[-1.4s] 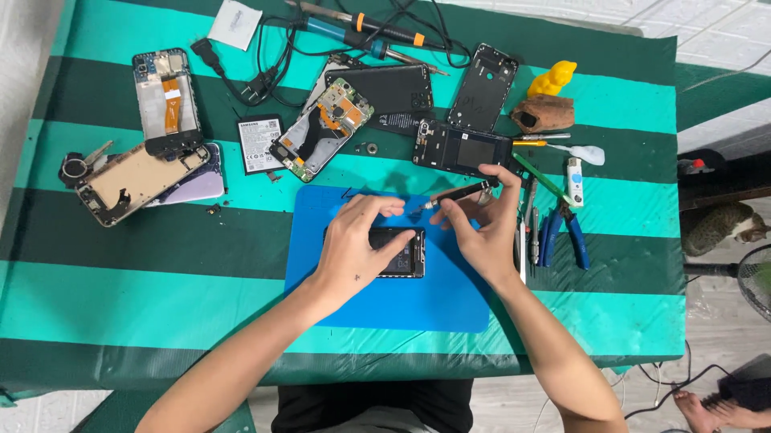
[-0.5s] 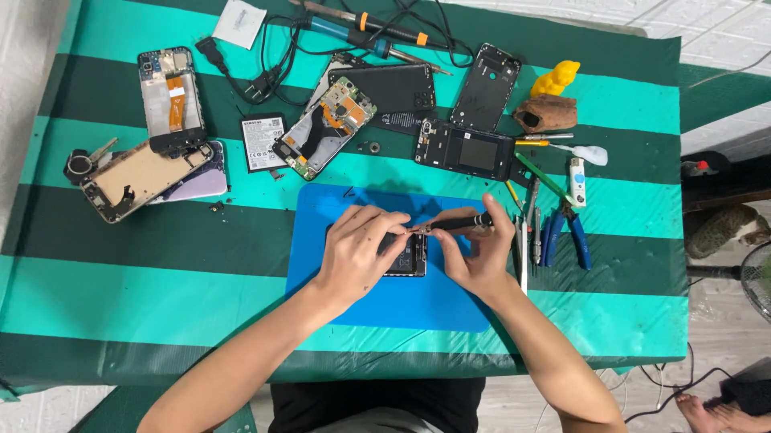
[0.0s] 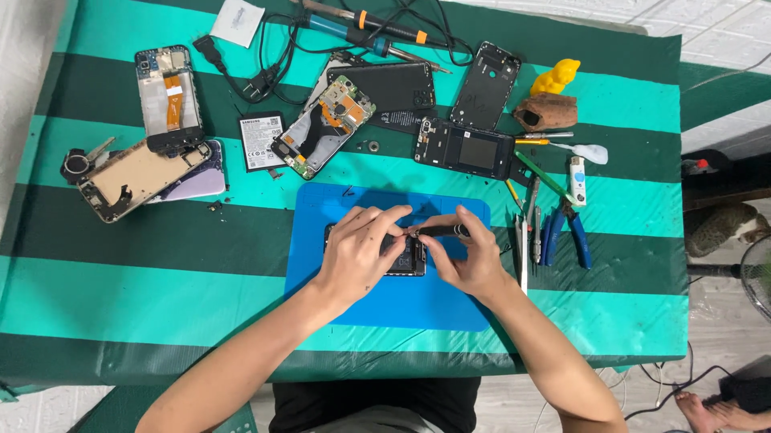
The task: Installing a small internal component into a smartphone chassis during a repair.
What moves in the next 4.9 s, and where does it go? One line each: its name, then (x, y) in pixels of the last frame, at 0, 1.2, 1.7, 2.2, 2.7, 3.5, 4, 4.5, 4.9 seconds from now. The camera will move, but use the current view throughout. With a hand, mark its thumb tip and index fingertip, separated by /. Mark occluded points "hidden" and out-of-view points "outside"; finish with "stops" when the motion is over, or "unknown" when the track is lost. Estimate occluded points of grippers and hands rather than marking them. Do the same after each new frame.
black precision screwdriver: (438, 230) (434, 232) (441, 225) (460, 215) (472, 191) (459, 196) stops
left hand: (397, 226)/(407, 210) (399, 232)/(409, 208) (399, 233)/(410, 206) (407, 230)/(409, 207) (391, 211)/(395, 214) (386, 208)/(396, 212) (393, 208)/(399, 212) (388, 204)/(398, 206) (394, 211)/(398, 210)
right hand: (424, 236)/(461, 201) (420, 238)/(448, 207) (427, 230)/(462, 193) (441, 224)/(490, 182) (458, 195)/(498, 160) (445, 204)/(477, 164) (438, 202)/(468, 166) (441, 203)/(471, 165) (446, 199)/(480, 159)

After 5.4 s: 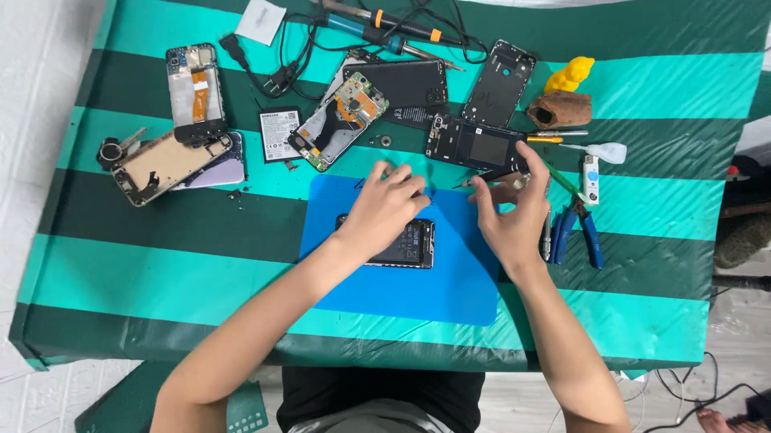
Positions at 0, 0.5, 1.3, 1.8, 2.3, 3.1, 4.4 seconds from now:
black precision screwdriver: (492, 176) (508, 169) (482, 206) (479, 215) (482, 201) (457, 203) (446, 212)
left hand: (418, 200)/(423, 201) (421, 194)/(415, 197) (428, 218)/(425, 219) (428, 215)/(422, 215) (426, 219)/(429, 221) (430, 270)/(424, 221) (429, 267)/(422, 222)
right hand: (478, 180)/(521, 142) (494, 172)/(547, 134) (462, 209)/(527, 166) (459, 220)/(525, 187) (465, 206)/(522, 163) (448, 211)/(469, 166) (441, 217)/(437, 185)

